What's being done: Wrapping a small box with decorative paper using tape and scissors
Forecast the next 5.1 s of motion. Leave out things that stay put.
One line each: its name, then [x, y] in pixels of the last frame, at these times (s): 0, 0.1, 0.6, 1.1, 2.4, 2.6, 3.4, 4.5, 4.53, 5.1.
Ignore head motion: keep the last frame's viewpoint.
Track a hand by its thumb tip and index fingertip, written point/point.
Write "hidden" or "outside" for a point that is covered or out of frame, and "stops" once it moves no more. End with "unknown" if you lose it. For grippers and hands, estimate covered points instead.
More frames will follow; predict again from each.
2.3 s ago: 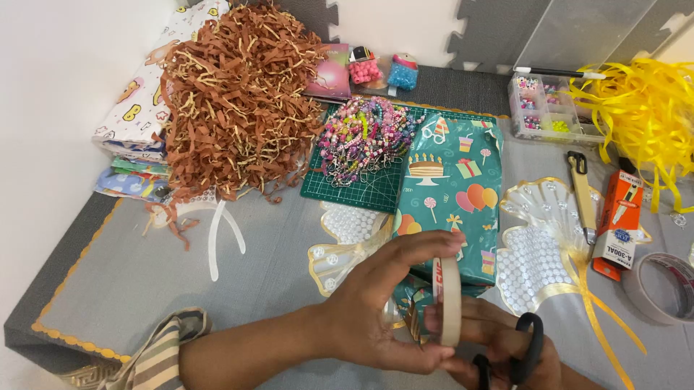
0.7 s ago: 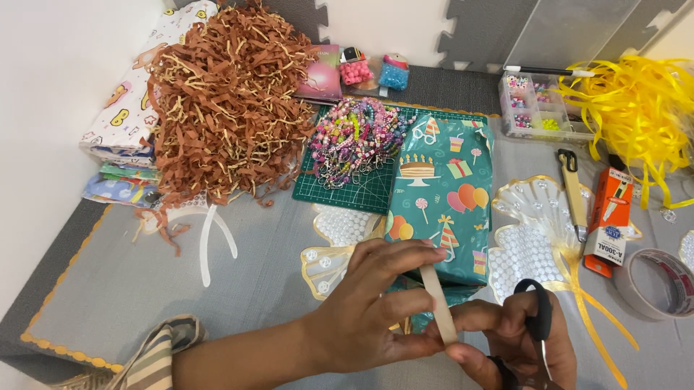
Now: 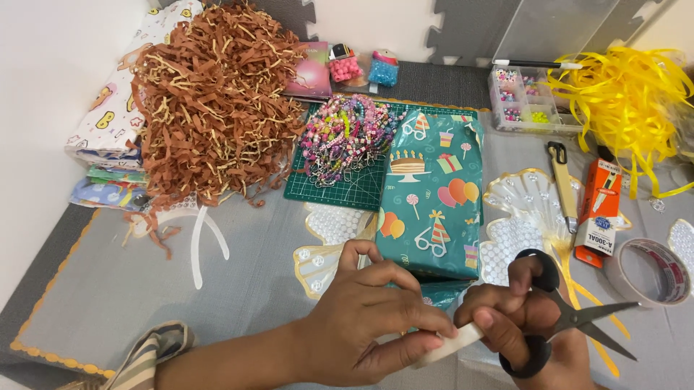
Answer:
thin roll of clear tape: [447, 347] [448, 348] [449, 347] [451, 341] [449, 332] [451, 333] [446, 332] [443, 332] stops
black-handled scissors: [564, 316] [560, 311] [558, 314] [552, 325] [540, 326] [544, 324] [524, 319] [533, 308] [532, 308] [520, 305]
left hand: [438, 337]/[449, 331] [441, 340]/[450, 334] [440, 345]/[442, 341] [445, 338]/[443, 328] [439, 335]/[436, 338] [440, 340]/[438, 335] [438, 329]/[426, 324] [437, 332]/[440, 323] [437, 330]/[438, 325] [407, 313]/[421, 321]
right hand: [474, 316]/[475, 325] [476, 312]/[510, 303] [477, 313]/[520, 300] [478, 311]/[519, 301] [470, 307]/[511, 302] [473, 308]/[512, 301] [461, 310]/[497, 303] [464, 306]/[501, 294] [464, 306]/[501, 295] [458, 308]/[492, 293]

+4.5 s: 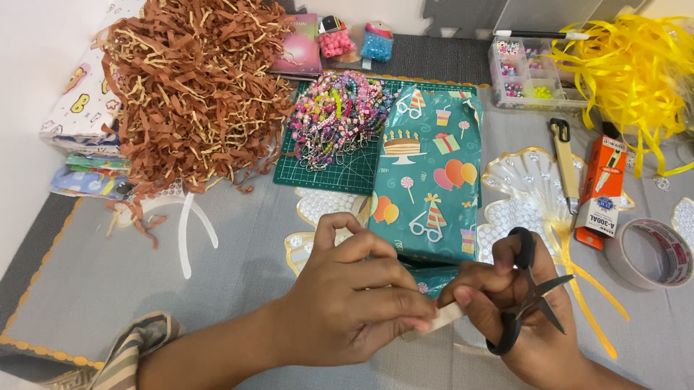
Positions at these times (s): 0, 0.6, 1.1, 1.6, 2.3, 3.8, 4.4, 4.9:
thin roll of clear tape: [437, 321] [434, 316] [442, 305] [434, 299] [398, 308] [393, 354] [383, 349] [390, 350]
black-handled scissors: [531, 294] [518, 290] [526, 245] [534, 237] [498, 252] [482, 295] [483, 298] [464, 313]
left hand: [431, 320]/[431, 315] [400, 302]/[414, 310] [409, 307]/[413, 318] [354, 311]/[362, 324] [286, 311]/[289, 325] [370, 320]/[379, 314] [373, 301]/[381, 305] [385, 305]/[391, 303]
right hand: [460, 292]/[499, 280] [454, 294]/[490, 278] [464, 272]/[506, 276] [473, 266]/[482, 296] [444, 281]/[423, 289] [432, 348]/[445, 281] [437, 342]/[441, 260] [422, 351]/[433, 297]

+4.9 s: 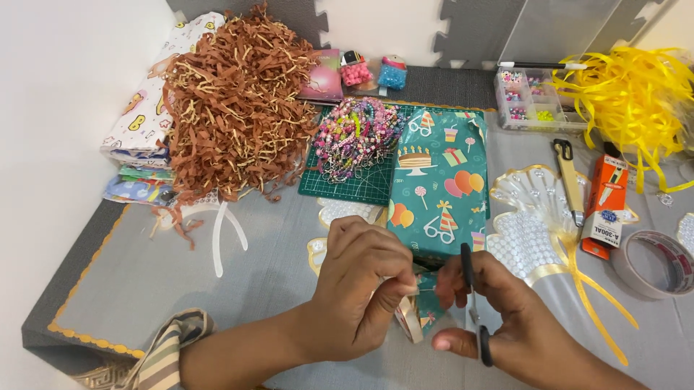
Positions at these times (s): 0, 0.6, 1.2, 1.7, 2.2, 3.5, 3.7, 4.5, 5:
thin roll of clear tape: [408, 319] [435, 350] [405, 315] [412, 307] [417, 297] [406, 303] [402, 300] [404, 294] [407, 289]
black-handled scissors: [474, 305] [450, 320] [479, 311] [489, 307] [487, 305] [473, 304] stops
left hand: [404, 279]/[408, 282] [398, 290]/[406, 290] [414, 273]/[415, 276] [413, 266]/[415, 270] [418, 272]/[418, 273] [410, 259]/[412, 263] [414, 261]/[411, 270] stops
right hand: [435, 340]/[445, 292] [452, 330]/[462, 314] [470, 343]/[508, 300] [477, 340]/[553, 324] [475, 333]/[550, 321] [468, 328]/[529, 324] [465, 335]/[533, 326] [463, 329]/[529, 328] [470, 327]/[536, 325]

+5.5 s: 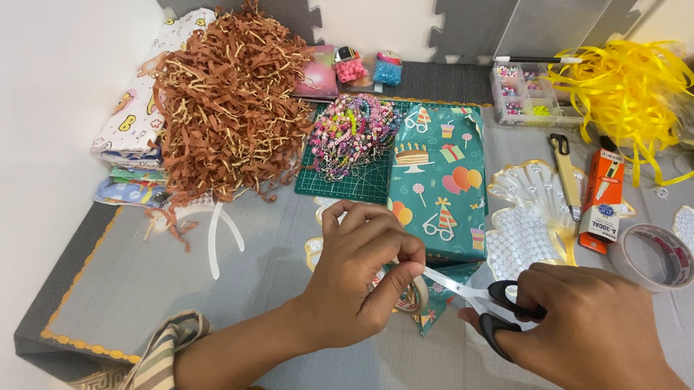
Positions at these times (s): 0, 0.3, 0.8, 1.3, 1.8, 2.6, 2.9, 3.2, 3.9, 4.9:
thin roll of clear tape: [401, 290] [403, 292] [405, 290] [406, 289] [411, 289] [413, 296] [412, 294] [408, 287] [405, 292] [545, 203]
black-handled scissors: [475, 296] [474, 295] [478, 293] [475, 293] [471, 293] [475, 298] [477, 297] [468, 272] [510, 263] [567, 219]
left hand: [419, 263]/[415, 271] [418, 258]/[420, 267] [417, 258]/[430, 266] [417, 253]/[428, 261] [416, 259]/[423, 263] [418, 264]/[424, 276] [418, 262]/[421, 270] [409, 237]/[409, 243] [404, 234]/[402, 239] [397, 249]/[399, 253]
right hand: [477, 315]/[540, 320] [488, 316]/[538, 316] [480, 315]/[544, 315] [480, 319]/[543, 318] [469, 318]/[536, 321] [482, 322]/[542, 320] [487, 317]/[545, 320] [467, 309]/[507, 269] [473, 287]/[509, 254] [564, 246]/[580, 211]

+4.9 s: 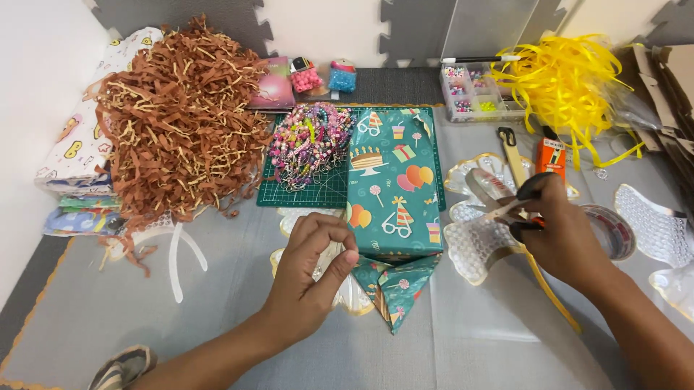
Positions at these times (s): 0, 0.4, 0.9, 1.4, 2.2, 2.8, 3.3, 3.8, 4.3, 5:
thin roll of clear tape: [493, 193] [491, 176] stops
black-handled scissors: [517, 206] [520, 217] [512, 245] [481, 223] stops
box in teal birthday wrapping paper: [395, 184] [395, 184] [395, 184] [395, 184] [395, 184] [392, 179] [394, 181] [395, 196] [399, 201] [401, 205]
left hand: [352, 251]/[356, 255] [358, 269]/[361, 266] [342, 252]/[344, 247] [369, 289]/[376, 269] [373, 296]/[381, 262] [374, 276]/[374, 228] [385, 287]/[389, 276] [383, 275]/[386, 279] [384, 272]/[384, 276] [386, 282]/[382, 282]
right hand: [520, 232]/[530, 197] [523, 246]/[521, 200] [534, 265]/[537, 225] [411, 307]/[415, 291] [426, 298]/[429, 291] [428, 304]/[407, 279] [408, 308]/[410, 278] [416, 293]/[427, 277] [412, 290]/[431, 257] [412, 289]/[421, 255]

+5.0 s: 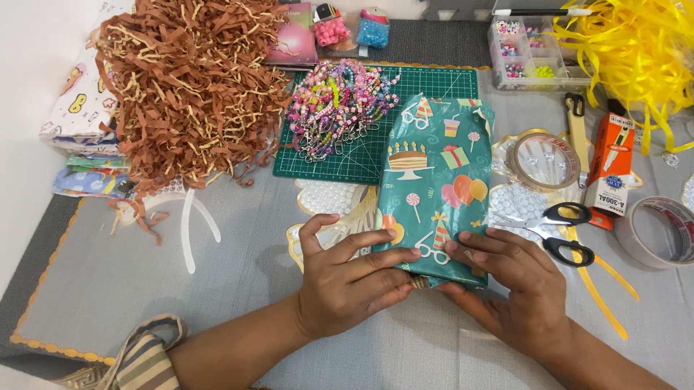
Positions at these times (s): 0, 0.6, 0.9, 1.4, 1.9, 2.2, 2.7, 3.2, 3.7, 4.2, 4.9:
left hand: [415, 278]/[409, 278] [423, 274]/[409, 273] [420, 274]/[426, 280] [421, 269]/[424, 269] [424, 273]/[427, 269] [421, 265]/[426, 268] [419, 268]/[426, 270] [414, 266]/[425, 268] [414, 268]/[426, 270] [422, 272]/[418, 271] [424, 271]/[439, 256]
right hand: [439, 284]/[454, 248] [441, 283]/[480, 254] [441, 284]/[481, 253] [440, 288]/[465, 254] [449, 260]/[445, 258] [441, 255]/[441, 258] [436, 258]/[438, 257] [435, 264]/[439, 260] [451, 237]/[439, 235] [498, 273]/[432, 259] [478, 109]/[475, 83]

